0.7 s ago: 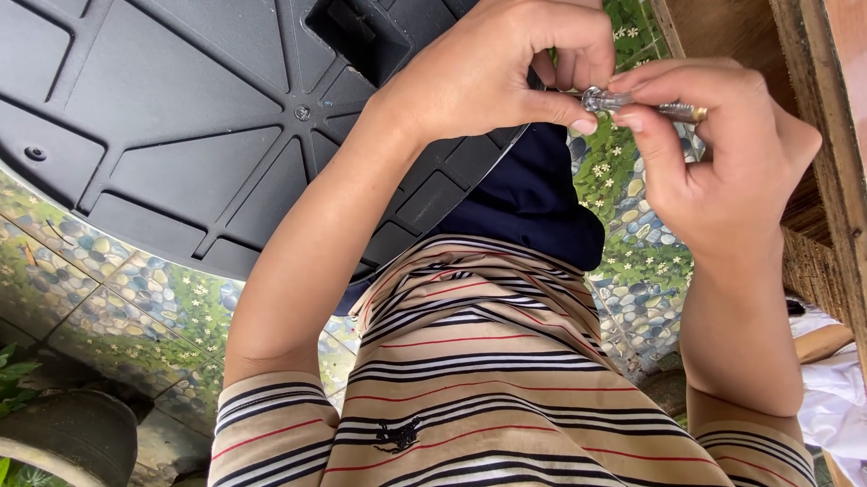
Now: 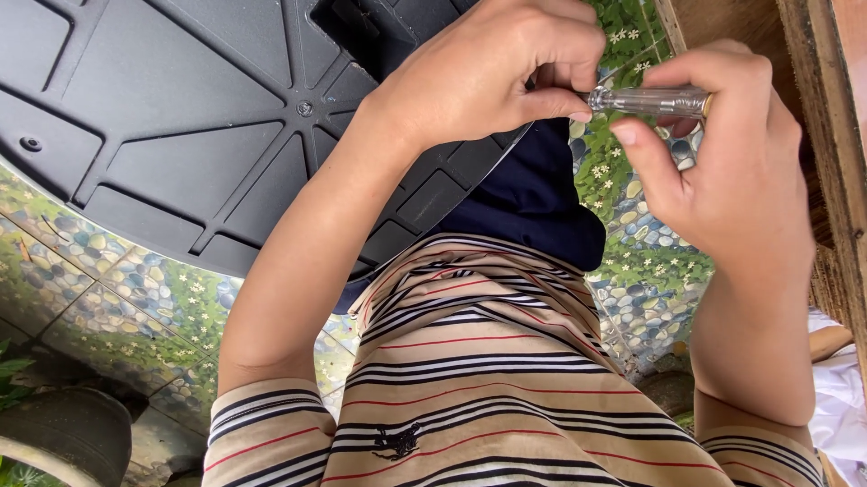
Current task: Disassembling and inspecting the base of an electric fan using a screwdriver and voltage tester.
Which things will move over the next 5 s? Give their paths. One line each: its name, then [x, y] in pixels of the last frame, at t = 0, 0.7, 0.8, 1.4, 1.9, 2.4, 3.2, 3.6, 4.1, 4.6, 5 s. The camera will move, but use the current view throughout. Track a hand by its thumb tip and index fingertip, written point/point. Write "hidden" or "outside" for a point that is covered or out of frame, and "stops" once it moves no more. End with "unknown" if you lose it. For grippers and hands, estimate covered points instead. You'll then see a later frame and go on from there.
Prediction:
clear-handled voltage tester screwdriver: [634, 101] [620, 120] [619, 119] [617, 125] [624, 112] [627, 99] [608, 117] [607, 114] [620, 100] [618, 108] [614, 98]
left hand: [591, 118]/[564, 101] [584, 128]/[569, 116] [581, 135]/[564, 104] [582, 133]/[566, 119] [581, 118]/[570, 113] [574, 142]/[568, 94] [566, 136]/[562, 105] [571, 121]/[564, 118] [574, 114]/[561, 114] [574, 120]/[560, 110] [574, 113]/[544, 103]
right hand: [630, 120]/[668, 82] [617, 138]/[653, 110] [609, 141]/[659, 111] [609, 148]/[664, 116] [627, 136]/[682, 111] [630, 109]/[692, 91] [606, 133]/[658, 123] [610, 123]/[657, 124] [621, 109]/[660, 91] [612, 120]/[655, 107] [602, 103]/[648, 83]

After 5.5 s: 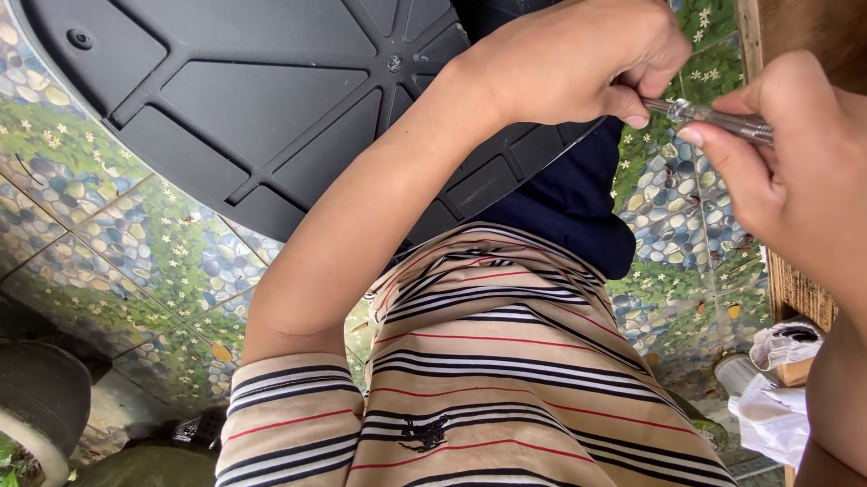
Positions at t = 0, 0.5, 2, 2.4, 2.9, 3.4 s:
clear-handled voltage tester screwdriver: [704, 116] [706, 115] [721, 108] [714, 112] [711, 116] [714, 98]
left hand: [640, 117]/[625, 99] [648, 113]/[630, 92] [651, 110]/[635, 89] [643, 113]/[625, 85] [649, 110]/[623, 89] [663, 112]/[641, 85]
right hand: [691, 125]/[746, 109] [689, 125]/[748, 105] [701, 124]/[743, 93] [694, 127]/[745, 102] [720, 132]/[749, 100] [692, 122]/[752, 77]

